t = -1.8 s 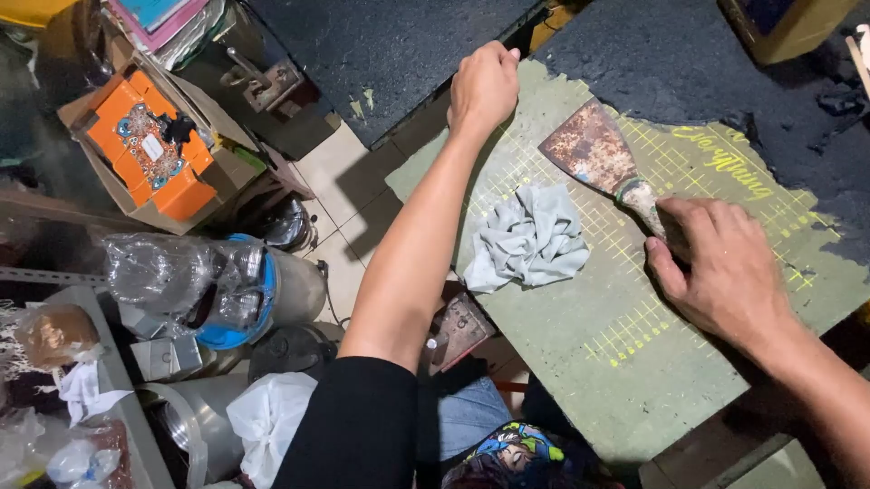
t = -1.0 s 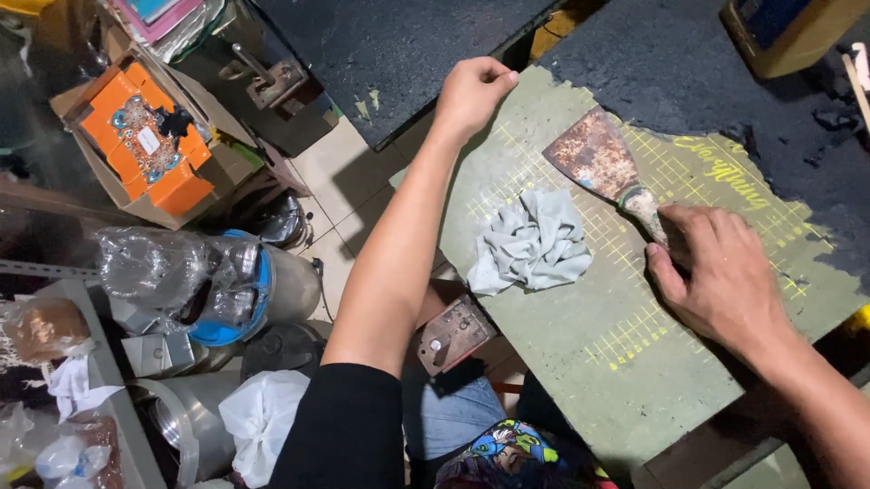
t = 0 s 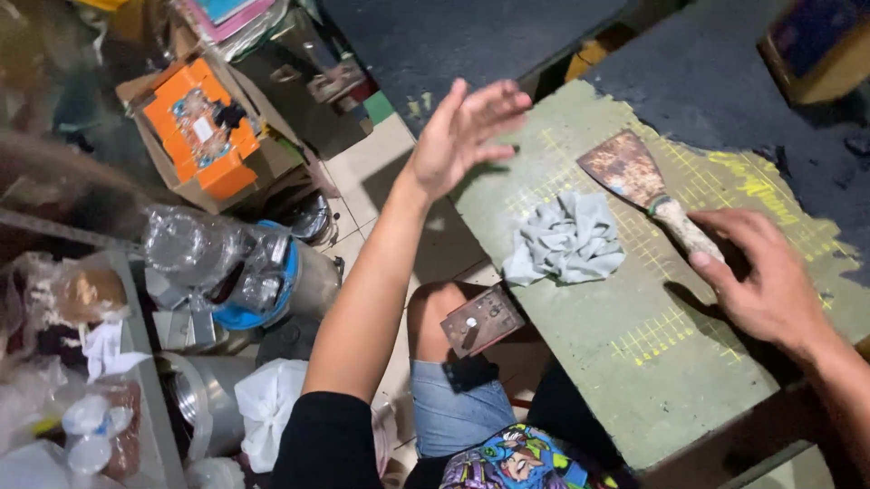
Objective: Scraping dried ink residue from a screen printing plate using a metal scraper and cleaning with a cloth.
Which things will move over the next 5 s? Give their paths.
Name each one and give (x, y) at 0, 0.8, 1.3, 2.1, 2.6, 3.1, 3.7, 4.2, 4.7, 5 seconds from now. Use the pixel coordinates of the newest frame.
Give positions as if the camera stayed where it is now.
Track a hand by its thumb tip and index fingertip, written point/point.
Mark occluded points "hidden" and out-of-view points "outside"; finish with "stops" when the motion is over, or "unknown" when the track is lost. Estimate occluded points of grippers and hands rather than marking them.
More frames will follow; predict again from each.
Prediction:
rusty metal scraper with white handle: (651, 198) (663, 197) (663, 197) (663, 197) (663, 197) (663, 197) (745, 177) (768, 181) (721, 185) (718, 191)
left hand: (460, 83)/(519, 86) (455, 181)/(598, 233) (568, 230)/(600, 207) (572, 248)/(599, 218) (576, 249)/(601, 226) (572, 198)/(556, 217) (567, 175)/(580, 154) (641, 128)/(658, 105) (646, 113)/(646, 112) (648, 99)/(653, 103)
right hand: (692, 254)/(693, 217) (596, 243)/(591, 229) outside outside outside outside/(857, 137) (773, 227)/(800, 182) (815, 233)/(835, 198) (705, 244)/(721, 215) (695, 267)/(722, 222)

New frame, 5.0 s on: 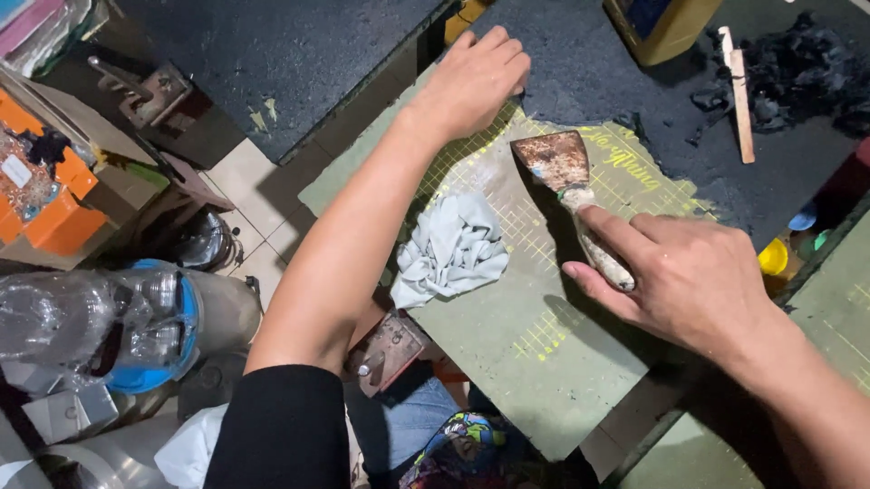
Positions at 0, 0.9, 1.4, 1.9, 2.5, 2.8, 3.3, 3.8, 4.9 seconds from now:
rusty metal scraper with white handle: (574, 193) (629, 198) (611, 149) (608, 157) (595, 154) (584, 146) (592, 157) (569, 202) (555, 263)
crumpled light gray cloth: (451, 250) (451, 250) (451, 250) (451, 250) (451, 250) (451, 250) (451, 250) (451, 238) (545, 100)
left hand: (507, 79)/(513, 83) (512, 142)/(513, 92) (509, 141)/(509, 96) (510, 140)/(509, 95) (503, 137)/(507, 97) (504, 137)/(506, 97) (506, 140)/(510, 95) (425, 236)/(454, 211) (330, 137)/(479, 139)
right hand: (571, 264)/(587, 214) (639, 257)/(649, 202) (615, 184)/(649, 185) (623, 183)/(633, 172) (597, 195)/(634, 205) (599, 179)/(625, 190) (607, 193)/(618, 191) (588, 242)/(614, 211) (555, 98)/(591, 58)

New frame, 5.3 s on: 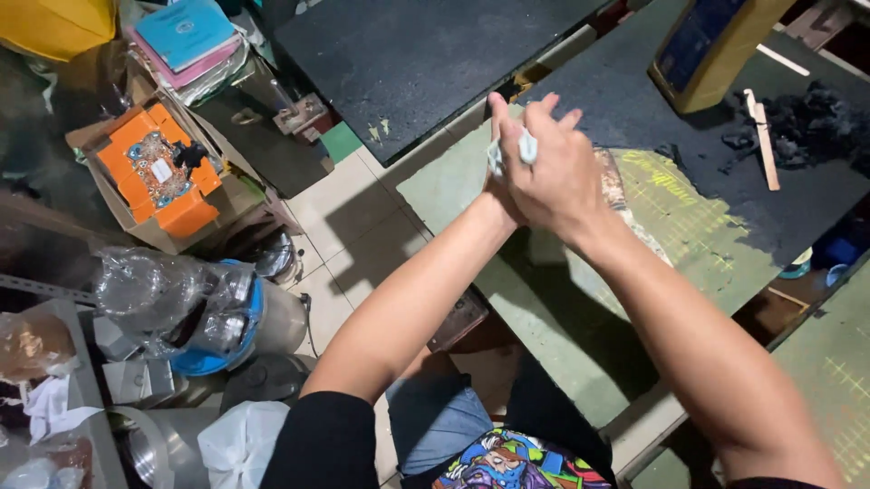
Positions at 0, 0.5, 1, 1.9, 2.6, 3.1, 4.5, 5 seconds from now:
crumpled light gray cloth: (514, 149) (542, 139) (507, 130) (541, 121) (557, 172) (565, 89) (526, 117) (474, 89)
left hand: (492, 100)/(562, 97) (440, 118)/(553, 122) (449, 121)/(546, 123) (385, 115)/(460, 76) (374, 85)/(451, 35) (425, 128)/(521, 114) (532, 137)/(520, 88) (471, 90)/(474, 70)
right hand: (524, 119)/(514, 135) (531, 147)/(558, 129) (507, 118)/(522, 124) (522, 94)/(539, 108) (544, 157)/(544, 175) (560, 77)/(569, 96) (638, 48)/(527, 2) (724, 28)/outside

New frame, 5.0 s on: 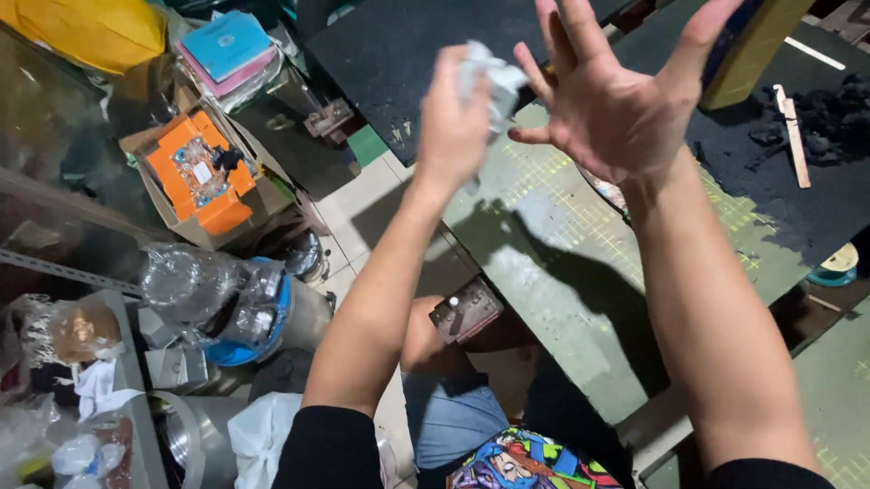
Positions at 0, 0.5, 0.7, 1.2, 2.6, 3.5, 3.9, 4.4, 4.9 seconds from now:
crumpled light gray cloth: (491, 90) (485, 114) (545, 44) (540, 182) (597, 85) (574, 150) (541, 81) (538, 189) (538, 179)
left hand: (488, 90)/(491, 72) (462, 84)/(472, 105) (514, 45)/(512, 28) (535, 165)/(533, 154) (371, 97)/(453, 56) (422, 122)/(522, 112) (419, 118)/(517, 104) (426, 124)/(531, 122) (412, 129)/(512, 117)
right hand: (726, 21)/outside outside (622, 12)/outside (561, 52)/(558, 34) (608, 43)/(593, 63) (571, 70)/(582, 86) (545, 32)/(565, 73) (540, 113)/(553, 125) (509, 122)/(508, 103)

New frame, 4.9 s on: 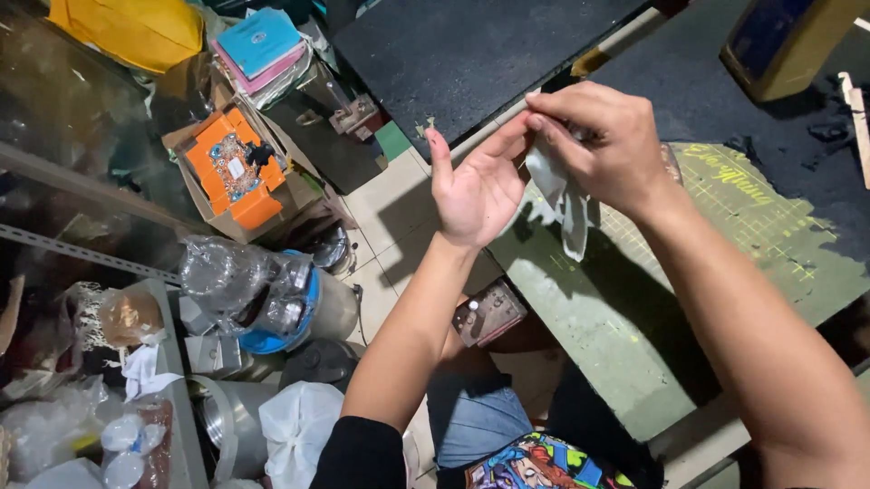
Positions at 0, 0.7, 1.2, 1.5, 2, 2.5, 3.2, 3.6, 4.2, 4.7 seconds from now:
crumpled light gray cloth: (560, 183) (545, 194) (541, 192) (532, 196) (541, 180) (504, 200) (519, 155) (529, 129) (540, 99) (477, 131)
left hand: (429, 131)/(533, 118) (414, 137)/(528, 126) (410, 146)/(525, 124) (426, 143)/(523, 132) (539, 184)/(525, 139) (490, 156)/(485, 143) (484, 99)/(504, 72) (542, 164)/(571, 164) (459, 125)/(545, 127) (460, 93)/(530, 75)
right hand: (530, 123)/(529, 103) (545, 142)/(551, 146) (532, 135)/(529, 128) (526, 134)/(529, 137) (544, 97)/(519, 96) (667, 77)/(641, 83) (596, 93)/(557, 121) (521, 155)/(507, 168) (553, 102)/(556, 100) (479, 160)/(463, 108)

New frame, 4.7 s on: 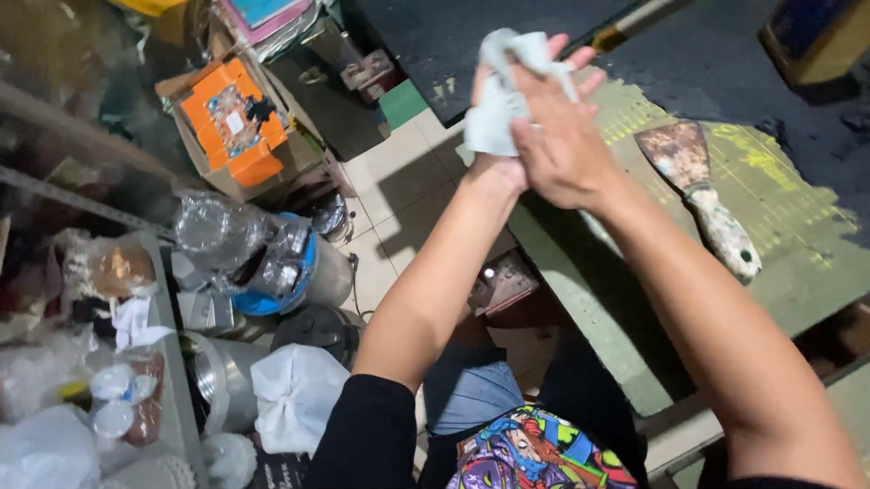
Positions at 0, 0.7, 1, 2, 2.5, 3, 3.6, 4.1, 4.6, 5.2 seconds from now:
crumpled light gray cloth: (507, 92) (469, 45) (598, 38) (546, 164) (600, 161) (553, 140) (505, 71) (646, 6) (538, 137) outside
left hand: (491, 50)/(566, 37) (419, 21)/(489, 34) (608, 44)/outside (544, 121)/(556, 136) (608, 197)/(583, 194) (537, 74)/(557, 85) (455, 20)/(507, 33) (457, 53)/(577, 29) (488, 62)/(541, 37) (404, 40)/outside
right hand: (514, 121)/(497, 64) outside (681, 1)/outside outside outside outside (643, 128)/(551, 158) outside (526, 121)/(529, 97) outside

